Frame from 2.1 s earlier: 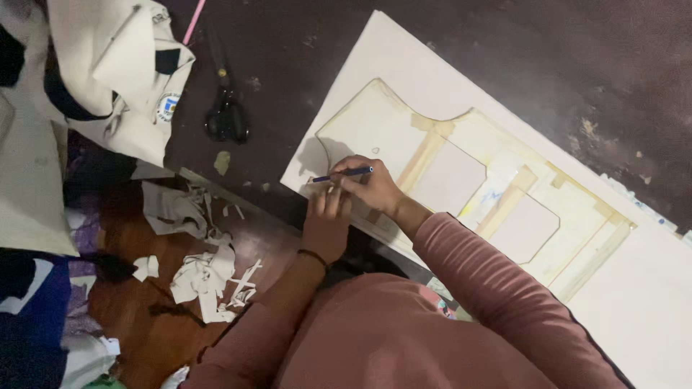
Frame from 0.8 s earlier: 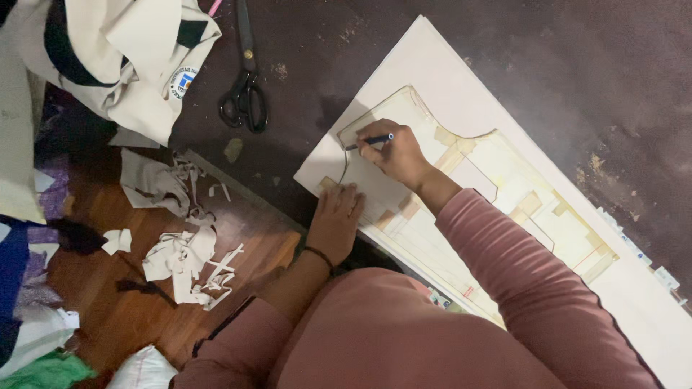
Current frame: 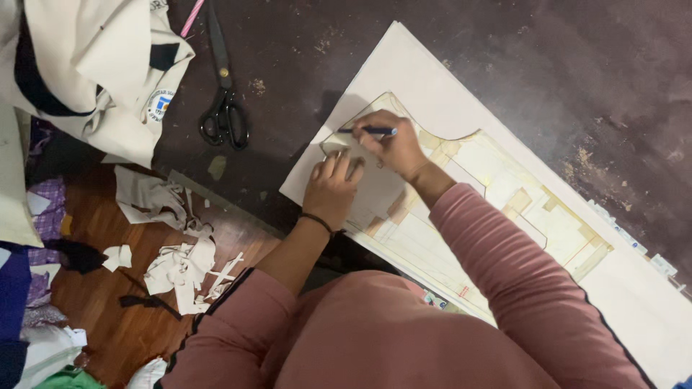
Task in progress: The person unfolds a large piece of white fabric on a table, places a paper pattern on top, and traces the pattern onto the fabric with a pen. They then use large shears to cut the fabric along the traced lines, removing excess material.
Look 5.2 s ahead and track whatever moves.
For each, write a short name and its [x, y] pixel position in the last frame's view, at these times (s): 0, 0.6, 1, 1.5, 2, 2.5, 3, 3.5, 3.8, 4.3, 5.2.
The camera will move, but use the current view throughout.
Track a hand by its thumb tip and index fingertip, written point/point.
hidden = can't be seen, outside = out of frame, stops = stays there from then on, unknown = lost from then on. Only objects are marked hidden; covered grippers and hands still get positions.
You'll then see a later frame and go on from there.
blue pencil: [367, 131] [424, 102] [444, 134] [499, 132] [508, 144] [566, 210] [612, 260] [573, 280] [615, 256] [691, 186] [621, 154]
taped paper pattern marked M: [471, 210] [471, 210] [471, 210] [471, 210] [471, 210] [471, 210] [471, 210] [477, 209] [512, 204] [678, 88] [628, 138]
large black shears: [225, 85] [225, 85] [225, 85] [225, 85] [225, 85] [225, 85] [225, 85] [225, 85] [225, 85] [225, 85] [241, 85]
left hand: [352, 190]/[361, 161] [384, 172]/[391, 147] [405, 169]/[415, 150] [409, 163]/[421, 141] [470, 183]/[483, 172] [471, 183]/[487, 166] [462, 179]/[479, 160] [445, 183]/[473, 158] [472, 216]/[494, 192] [437, 267]/[422, 236] [257, 105]/[232, 93]
right hand: [355, 132]/[355, 125] [418, 97]/[420, 93] [442, 128]/[445, 123] [498, 132]/[499, 127] [514, 140]/[517, 136] [584, 209]/[588, 205] [629, 262]/[634, 259] [589, 282]/[586, 281] [641, 244]/[626, 247] outside [450, 254]/[454, 244]

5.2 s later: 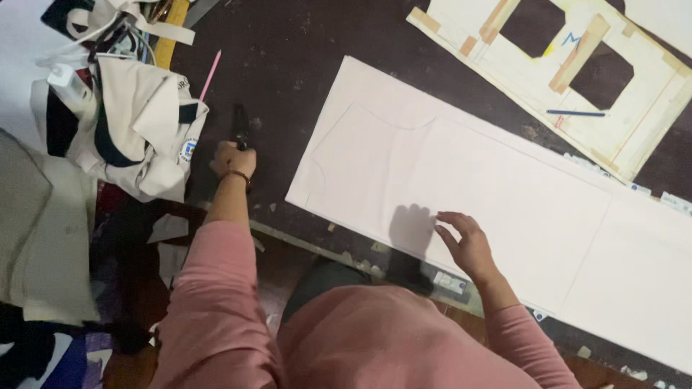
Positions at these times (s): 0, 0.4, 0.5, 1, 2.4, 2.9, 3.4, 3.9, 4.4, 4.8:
large black shears: [240, 138] [454, 297] [510, 345] [564, 381] [578, 334] [591, 318] [593, 310] [606, 292] [614, 268] [630, 253]
left hand: [254, 151]/[236, 148] [455, 289]/[456, 295] [498, 323]/[497, 329] [538, 326]/[542, 318] [556, 308]/[568, 281] [557, 308]/[571, 282] [559, 307]/[574, 283] [552, 305]/[570, 282] [555, 306]/[565, 282] [556, 306]/[562, 282]
right hand: [437, 230]/[439, 220] [451, 332]/[443, 322] [493, 374]/[483, 361] outside [558, 343]/[550, 357] [567, 326]/[559, 343] [573, 314]/[559, 324] [582, 297]/[571, 311] [591, 274]/[578, 288] [608, 253]/[586, 274]

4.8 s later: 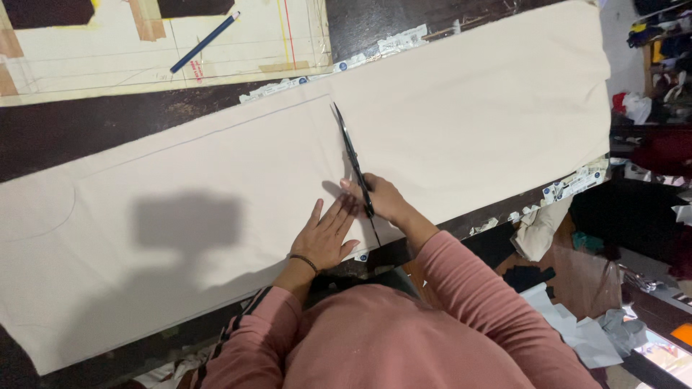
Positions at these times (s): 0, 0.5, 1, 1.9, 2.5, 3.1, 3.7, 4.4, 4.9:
large black shears: [356, 163] [351, 146] [348, 134] [396, 156] [407, 243] [410, 248] [411, 240] [410, 237] [409, 244]
large white fabric panel: [189, 225] [189, 225] [189, 225] [181, 238] [241, 190] [237, 184] [218, 194] [215, 187] [224, 185]
left hand: [360, 240]/[356, 208] [360, 240]/[358, 207] [360, 238]/[359, 205] [338, 260]/[330, 258] [368, 240]/[358, 245] [369, 234]/[358, 241] [367, 241]/[353, 250] [369, 239]/[359, 241] [369, 231]/[360, 231]
right hand: [334, 182]/[352, 199] [335, 172]/[352, 182] [329, 155]/[350, 173] [407, 186]/[423, 176] [421, 263]/[432, 241] [423, 269]/[432, 246] [435, 260]/[432, 238] [435, 257]/[430, 239] [426, 267]/[428, 243]

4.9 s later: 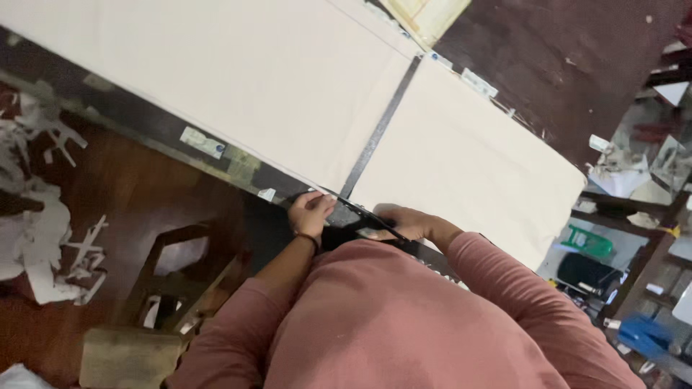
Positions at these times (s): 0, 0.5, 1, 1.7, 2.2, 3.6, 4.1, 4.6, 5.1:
large black shears: [365, 215] [363, 211] [346, 202] [324, 194] [302, 185] [278, 168] [249, 153] [220, 138] [204, 131]
large white fabric panel: [249, 70] [269, 72] [279, 67] [258, 44] stops
narrow white fabric strip: hidden hidden [323, 188] [313, 182] [306, 181] [265, 159] [260, 158] [252, 152] [238, 147]
left hand: [331, 196]/[321, 192] [335, 194]/[327, 190] [336, 196]/[329, 192] [337, 201]/[330, 192] [332, 196]/[329, 194] [255, 154]/[250, 150] [252, 152]/[247, 151] [256, 157]/[250, 153] [245, 156]/[245, 155]
right hand: [365, 237]/[375, 231] [357, 234]/[374, 230] [344, 225]/[363, 223] [317, 218]/[337, 216] [293, 209]/[317, 209] [272, 188]/[298, 188] [244, 178]/[275, 180] [212, 166]/[246, 168] [194, 157]/[229, 159]

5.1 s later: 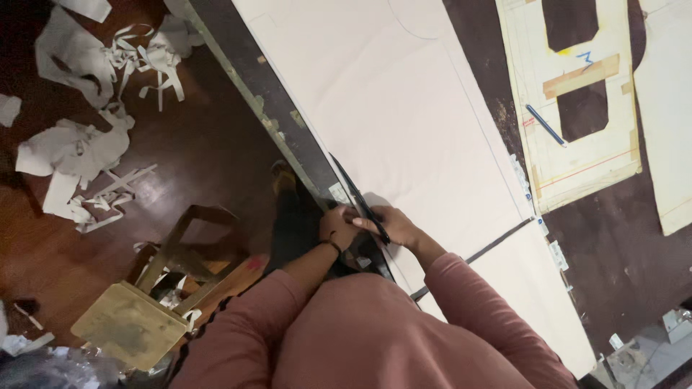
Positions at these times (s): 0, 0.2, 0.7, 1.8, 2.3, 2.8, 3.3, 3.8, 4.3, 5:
large black shears: [361, 201] [355, 191] [340, 170] [308, 122] [301, 108] [290, 94] [275, 70] [262, 47] [251, 39] [273, 126]
narrow white fabric strip: [356, 207] [360, 219] [360, 218] [343, 192] [340, 185] [336, 177] [331, 165] [327, 159] [312, 140] outside
left hand: [359, 219]/[356, 215] [361, 214]/[358, 219] [362, 217]/[360, 224] [361, 226]/[358, 219] [364, 229]/[359, 222] [362, 228]/[359, 222] [366, 230]/[362, 225] [367, 238]/[363, 230] [343, 230]/[335, 229] outside
right hand: [348, 221]/[365, 229] [346, 211]/[365, 219] [326, 191]/[348, 203] [297, 143]/[323, 160] [287, 129]/[313, 143] [277, 114]/[304, 130] [261, 90]/[290, 109] [244, 67]/[276, 93] [234, 57]/[267, 79] [261, 143]/[273, 158]

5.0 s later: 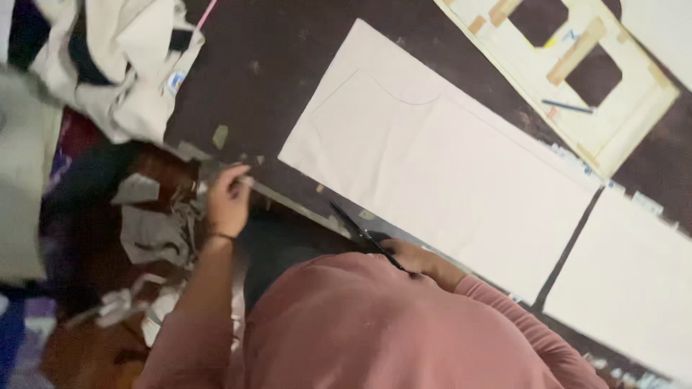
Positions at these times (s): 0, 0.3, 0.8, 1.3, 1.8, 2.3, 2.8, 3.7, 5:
large black shears: [367, 238] [310, 212] [284, 197] [290, 195] [258, 172] [270, 139] [270, 139] [275, 152] [323, 185]
large white fabric panel: [438, 173] [438, 173] [438, 173] [438, 173] [437, 157] [414, 145] [407, 138] [407, 135] [446, 140]
left hand: [245, 186]/[244, 176] [291, 163]/[306, 155] [292, 171]/[299, 160] [298, 158]/[296, 160] [306, 143]/[309, 145] [299, 145]/[308, 151] [300, 148]/[306, 154] [298, 148]/[305, 154] [293, 159]/[298, 159]
right hand: [370, 258]/[378, 260] [291, 221]/[294, 235] [258, 197]/[263, 221] [265, 197]/[271, 227] [243, 165]/[222, 177] [262, 124]/[244, 124] [262, 124]/[247, 123] [260, 132]/[244, 140] [302, 198]/[315, 221]

